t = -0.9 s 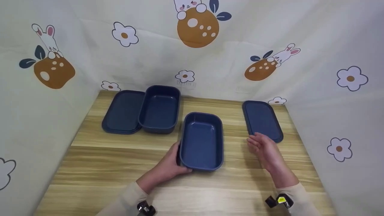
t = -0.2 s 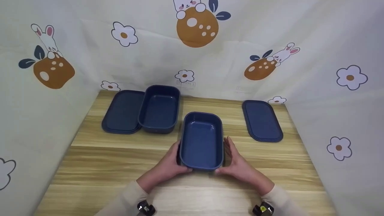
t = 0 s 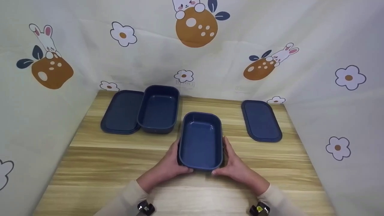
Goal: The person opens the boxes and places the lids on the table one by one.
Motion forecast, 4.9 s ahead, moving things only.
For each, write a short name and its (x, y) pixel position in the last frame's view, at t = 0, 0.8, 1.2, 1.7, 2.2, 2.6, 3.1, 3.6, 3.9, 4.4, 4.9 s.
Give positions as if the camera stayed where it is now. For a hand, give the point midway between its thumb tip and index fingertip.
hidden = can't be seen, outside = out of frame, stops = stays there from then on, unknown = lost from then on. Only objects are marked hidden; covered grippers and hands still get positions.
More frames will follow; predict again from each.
dark blue rectangular box: (201, 142) (201, 140) (203, 138) (206, 132) (213, 123) (219, 116) (225, 112) (230, 110) (232, 108) stops
left hand: (185, 155) (186, 150) (186, 149) (191, 143) (200, 133) (205, 126) (211, 121) (217, 117) (218, 116) stops
right hand: (217, 156) (214, 154) (214, 151) (218, 144) (225, 135) (231, 128) (236, 123) (241, 120) (243, 118) stops

